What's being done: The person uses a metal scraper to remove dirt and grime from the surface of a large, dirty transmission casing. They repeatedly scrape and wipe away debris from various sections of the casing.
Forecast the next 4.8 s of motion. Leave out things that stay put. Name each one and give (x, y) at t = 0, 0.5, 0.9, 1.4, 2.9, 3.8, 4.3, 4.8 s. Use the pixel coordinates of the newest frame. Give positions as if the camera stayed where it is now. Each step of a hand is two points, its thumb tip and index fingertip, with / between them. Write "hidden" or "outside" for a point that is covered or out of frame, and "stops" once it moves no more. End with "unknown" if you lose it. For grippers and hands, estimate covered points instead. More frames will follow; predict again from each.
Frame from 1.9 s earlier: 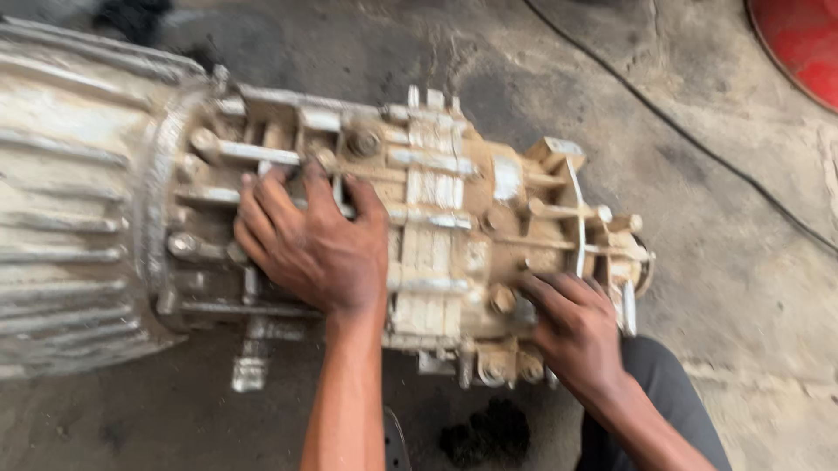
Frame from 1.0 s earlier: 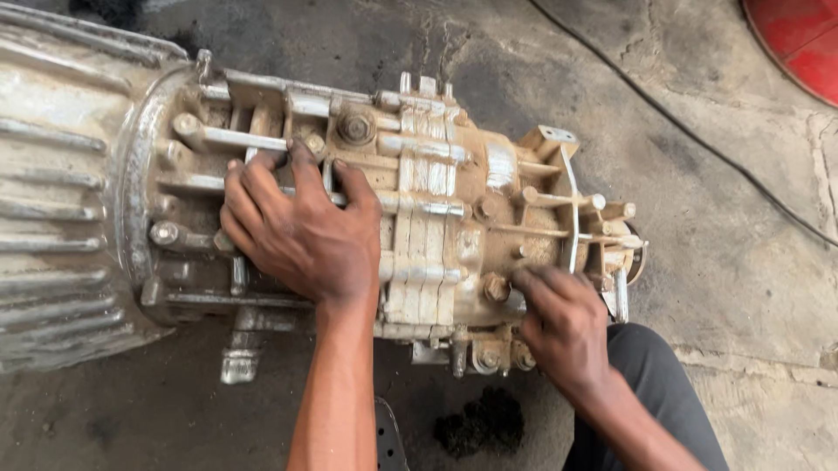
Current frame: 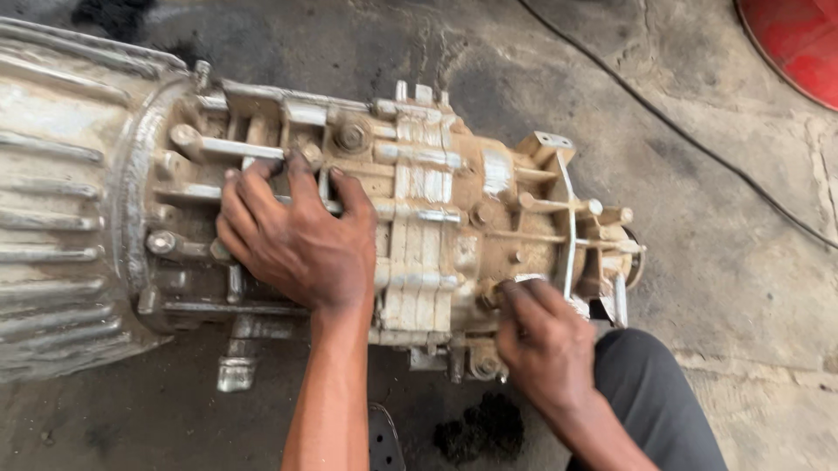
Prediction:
flat metal scraper blade: hidden (546, 275) (526, 259) (522, 262) (540, 275) (538, 274) (555, 279) (550, 275)
right hand: (504, 317)/(499, 298) (534, 270)/(536, 246) (535, 269)/(530, 253) (542, 278)/(531, 270) (529, 275)/(532, 257) (525, 272)/(525, 258) (539, 270)/(538, 256) (538, 271)/(540, 257)

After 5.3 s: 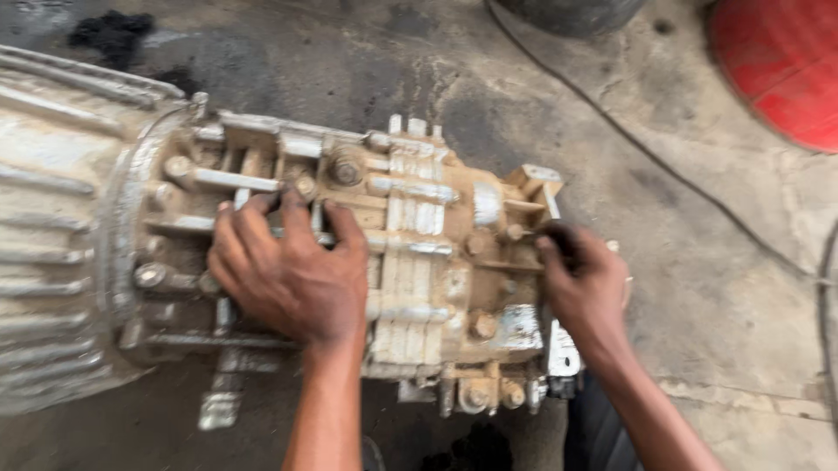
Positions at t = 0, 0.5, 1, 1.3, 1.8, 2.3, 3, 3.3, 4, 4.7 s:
flat metal scraper blade: (555, 243) (528, 240) (525, 240) (524, 240) (538, 238) (526, 230) (529, 246) (526, 247) (519, 255) (507, 225)
right hand: (540, 247)/(540, 234) (515, 239)/(511, 226) (536, 233)/(524, 224) (537, 239)/(523, 229) (538, 236)/(528, 220) (537, 234)/(524, 222) (531, 239)/(525, 224) (517, 244)/(520, 229) (514, 251)/(507, 238) (506, 237)/(504, 215)

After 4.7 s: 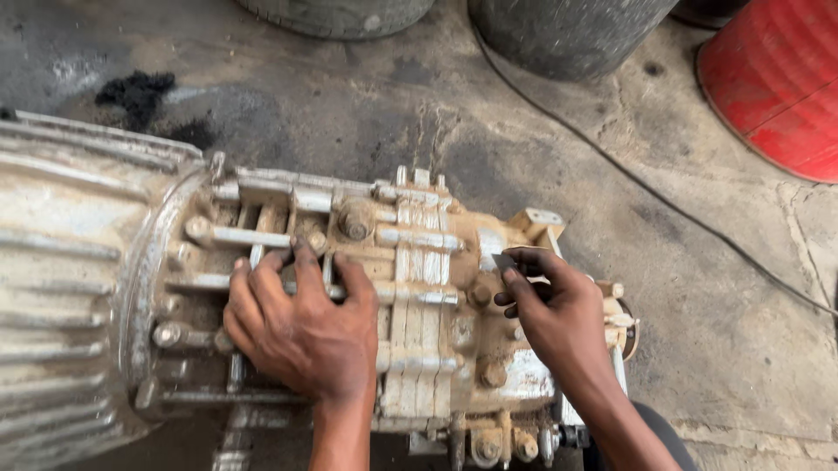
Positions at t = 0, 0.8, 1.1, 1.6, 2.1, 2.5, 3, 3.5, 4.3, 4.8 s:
flat metal scraper blade: (513, 266) (475, 226) (468, 238) (467, 228) (469, 238) (482, 222) (486, 225) (492, 229) (482, 233) (467, 228)
right hand: (512, 278)/(510, 255) (466, 224)/(457, 212) (465, 224)/(456, 210) (469, 230)/(463, 217) (488, 236)/(475, 223) (477, 227)/(472, 214) (482, 232)/(481, 215) (483, 235)/(477, 222) (484, 237)/(478, 222) (482, 241)/(468, 228)

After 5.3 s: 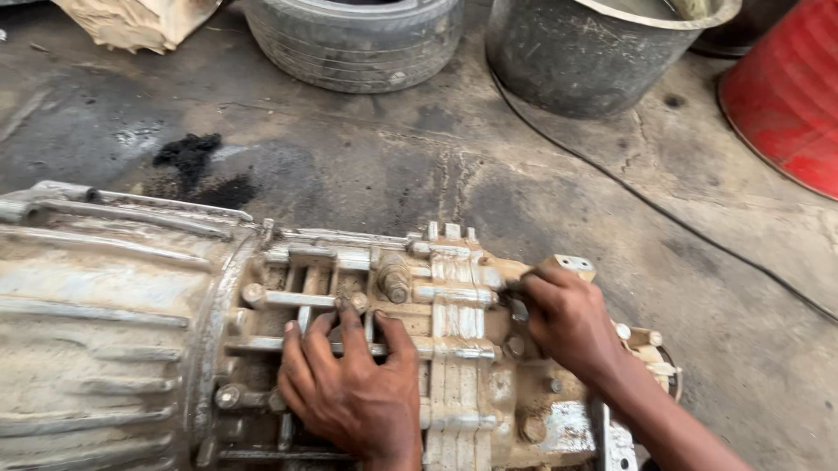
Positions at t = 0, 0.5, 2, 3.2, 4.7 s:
flat metal scraper blade: (513, 292) (513, 287) (514, 287) (518, 311) (498, 304)
right hand: (518, 301)/(509, 291) (526, 301)/(513, 291) (527, 295)/(524, 291) (528, 316)/(537, 325) (515, 336)/(499, 316)

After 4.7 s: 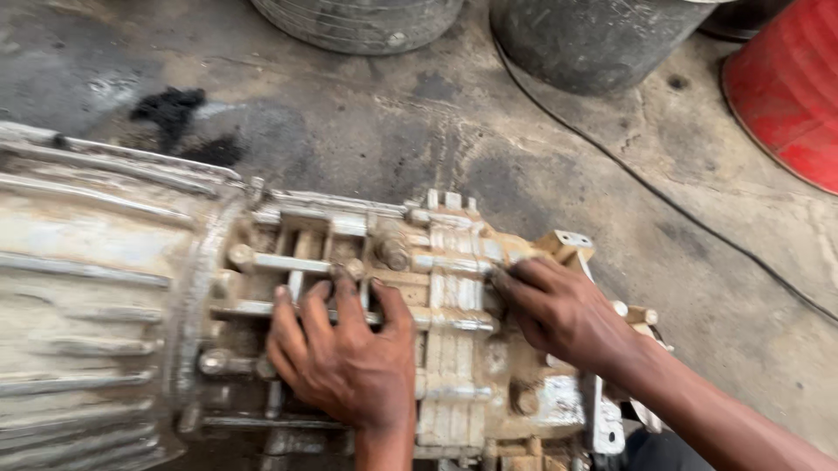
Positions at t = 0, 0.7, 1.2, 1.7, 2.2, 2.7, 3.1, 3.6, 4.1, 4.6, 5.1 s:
flat metal scraper blade: (499, 277) (495, 288) (492, 296) (495, 289) (493, 287) (492, 284) (496, 310) (567, 268) (509, 267) (507, 278) (500, 277)
right hand: (514, 311)/(499, 289) (509, 311)/(493, 290) (507, 315)/(491, 299) (512, 310)/(500, 300) (507, 305)/(493, 292) (508, 308)/(499, 292) (515, 317)/(495, 297) (569, 261)/(552, 252) (533, 282)/(523, 272) (523, 292)/(512, 278) (519, 300)/(506, 283)

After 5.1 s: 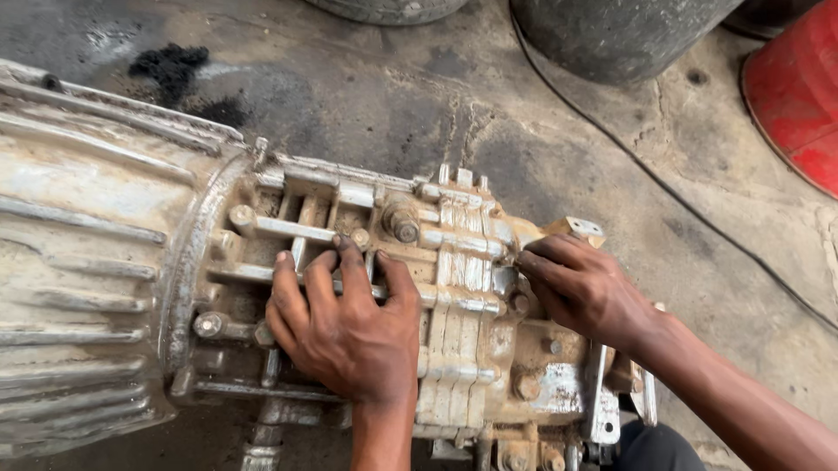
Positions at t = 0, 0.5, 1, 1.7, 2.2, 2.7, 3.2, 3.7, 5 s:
flat metal scraper blade: (513, 262) (520, 278) (524, 330) (522, 358) (527, 324) (531, 292) (528, 289) (525, 305) (514, 289)
right hand: (532, 287)/(519, 269) (539, 291)/(527, 274) (527, 317)/(536, 283) (532, 318)/(528, 317) (530, 309)/(538, 289) (520, 293)/(525, 278) (522, 293)/(525, 277) (524, 317)/(527, 298) (538, 293)/(520, 284)

